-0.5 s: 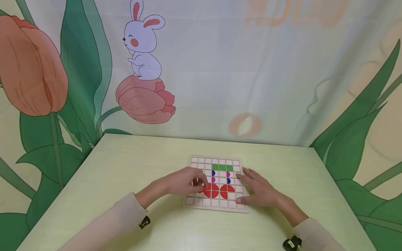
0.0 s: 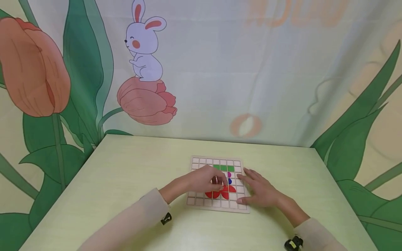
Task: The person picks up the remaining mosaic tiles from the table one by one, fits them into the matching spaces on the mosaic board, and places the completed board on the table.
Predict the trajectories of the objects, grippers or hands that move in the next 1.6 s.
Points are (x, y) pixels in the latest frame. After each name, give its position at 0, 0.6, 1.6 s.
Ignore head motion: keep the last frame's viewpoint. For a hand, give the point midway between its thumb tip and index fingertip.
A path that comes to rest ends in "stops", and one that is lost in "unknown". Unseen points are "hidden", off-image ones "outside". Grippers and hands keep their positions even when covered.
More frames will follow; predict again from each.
wooden mosaic tile with red quarter circle: (224, 188) (233, 191) (233, 196)
left hand: (223, 183) (231, 185) (231, 189)

